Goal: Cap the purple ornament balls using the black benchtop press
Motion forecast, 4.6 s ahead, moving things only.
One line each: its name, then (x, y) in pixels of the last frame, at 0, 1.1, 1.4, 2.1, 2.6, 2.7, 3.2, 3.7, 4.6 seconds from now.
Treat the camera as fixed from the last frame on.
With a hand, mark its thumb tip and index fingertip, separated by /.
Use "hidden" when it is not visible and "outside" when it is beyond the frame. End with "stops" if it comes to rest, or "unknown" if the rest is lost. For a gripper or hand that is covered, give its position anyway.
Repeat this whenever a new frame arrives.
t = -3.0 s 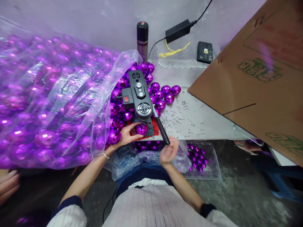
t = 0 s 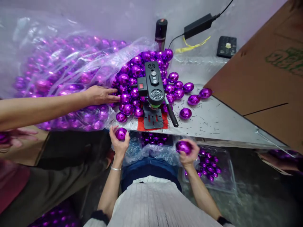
purple ornament ball: (121, 134) (131, 115) (131, 115) (133, 117) (136, 116) (135, 116) (134, 116) (134, 117) (129, 114)
purple ornament ball: (184, 148) (185, 118) stops
left hand: (127, 132)/(112, 124) (140, 115)/(125, 109) (139, 116)/(125, 110) (141, 118)/(127, 112) (143, 118)/(132, 111) (142, 118)/(132, 111) (142, 118)/(130, 112) (142, 118)/(129, 112) (131, 125)/(115, 118)
right hand: (182, 145)/(185, 135) (177, 113)/(197, 110) (176, 114)/(197, 111) (179, 116)/(200, 114) (201, 115)/(225, 115) (199, 113)/(222, 115) (194, 114)/(216, 114) (192, 117)/(214, 118) (177, 133)/(190, 125)

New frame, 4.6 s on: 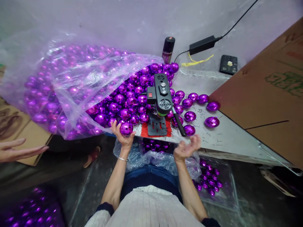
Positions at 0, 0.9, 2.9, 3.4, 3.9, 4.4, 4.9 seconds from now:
purple ornament ball: (126, 129) (142, 136) (140, 127) (149, 121) (159, 118) stops
black press lever: (180, 126) (180, 126) (180, 126) (180, 126) (180, 126) (180, 127) (174, 133)
left hand: (135, 130)/(120, 123) (143, 134)/(144, 134) (141, 131)/(134, 125) (145, 124)/(144, 120) (158, 125)/(151, 117) (161, 127)/(155, 117) (160, 127)/(155, 117)
right hand: (181, 142)/(194, 135) (154, 152)/(154, 143) unknown

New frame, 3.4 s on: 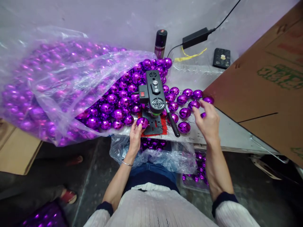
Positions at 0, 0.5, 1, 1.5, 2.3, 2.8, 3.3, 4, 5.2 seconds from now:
purple ornament ball: (142, 124) (153, 119) (152, 120) (151, 119) (151, 119) (154, 126) (154, 126) (152, 126) hidden
purple ornament ball: hidden hidden hidden (144, 111) (144, 111) (144, 111) (142, 114) (137, 118) (147, 120)
black press lever: (174, 126) (174, 126) (174, 127) (169, 133) (169, 133) (175, 126) (173, 128) stops
left hand: (140, 124)/(139, 120) (153, 124)/(146, 116) (156, 126)/(150, 116) (156, 126)/(150, 116) (156, 126)/(150, 116) (148, 129)/(144, 119) (146, 118)/(139, 110) (136, 119)/(136, 114) (149, 122)/(143, 115)
right hand: (192, 109)/(196, 102) (166, 149)/(163, 143) (161, 135)/(168, 121) (165, 131)/(161, 134) (168, 130)/(163, 134) (169, 121)/(164, 129) (169, 122)/(164, 130) (153, 130)/(163, 118) (154, 154)/(152, 151)

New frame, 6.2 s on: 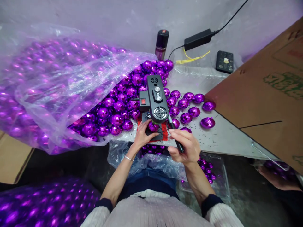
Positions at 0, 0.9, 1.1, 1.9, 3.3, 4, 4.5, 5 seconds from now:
purple ornament ball: (153, 127) (153, 127) (153, 127) (159, 150) hidden hidden hidden hidden
purple ornament ball: hidden hidden hidden hidden (144, 128) (151, 126) stops
black press lever: (178, 140) (171, 143) (171, 143) (177, 140) (176, 141) (176, 141) (175, 143) (171, 143)
left hand: (158, 132)/(152, 120) (157, 132)/(152, 122) (156, 131)/(151, 122) (158, 157)/(152, 142) (148, 132)/(142, 124) (154, 130)/(151, 121) stops
right hand: (168, 149)/(171, 133) (169, 144)/(163, 145) (169, 145)/(162, 144) (171, 136)/(166, 141) (170, 137)/(166, 143) (170, 138)/(165, 142) (170, 140)/(165, 142) (167, 146)/(162, 144)

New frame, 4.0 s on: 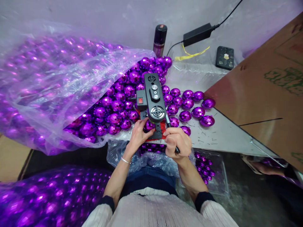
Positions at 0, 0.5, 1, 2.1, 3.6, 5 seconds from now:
purple ornament ball: (185, 131) (185, 131) (185, 131) (185, 131) (185, 131) (151, 126)
purple ornament ball: (149, 125) (152, 126) (151, 126) (153, 149) hidden hidden
left hand: (153, 129)/(149, 120) (155, 131)/(149, 121) (155, 131)/(149, 121) (154, 157)/(150, 144) (155, 160)/(158, 154) (154, 130)/(149, 121)
right hand: (168, 138)/(163, 141) (167, 139)/(163, 142) (165, 145)/(160, 143) (163, 138)/(167, 130) (176, 158)/(173, 146) (161, 144)/(158, 139)

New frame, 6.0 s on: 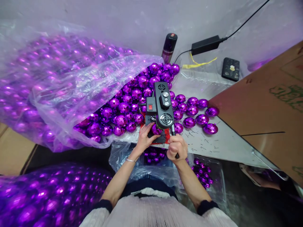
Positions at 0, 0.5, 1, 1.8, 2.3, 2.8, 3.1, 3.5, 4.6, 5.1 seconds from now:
purple ornament ball: (156, 129) (157, 129) (158, 149) hidden hidden hidden hidden hidden hidden hidden
purple ornament ball: (178, 127) (178, 127) (171, 133) (158, 145) (147, 133) (151, 127) (156, 129) (157, 129) (157, 131) (162, 144)
black press lever: (176, 147) (172, 145) (181, 141) (179, 142) (179, 142) (179, 142) (179, 142) (184, 145) (171, 146) (182, 146)
left hand: (159, 135)/(155, 123) (159, 135)/(154, 123) (157, 151)/(156, 140) (159, 147)/(159, 140) (148, 136)/(140, 127) (152, 130)/(145, 122) (157, 132)/(150, 123) (158, 134)/(154, 123) (159, 134)/(154, 123) (148, 145)/(150, 136)
right hand: (173, 147)/(167, 148) (170, 147)/(165, 147) (169, 136)/(177, 129) unknown

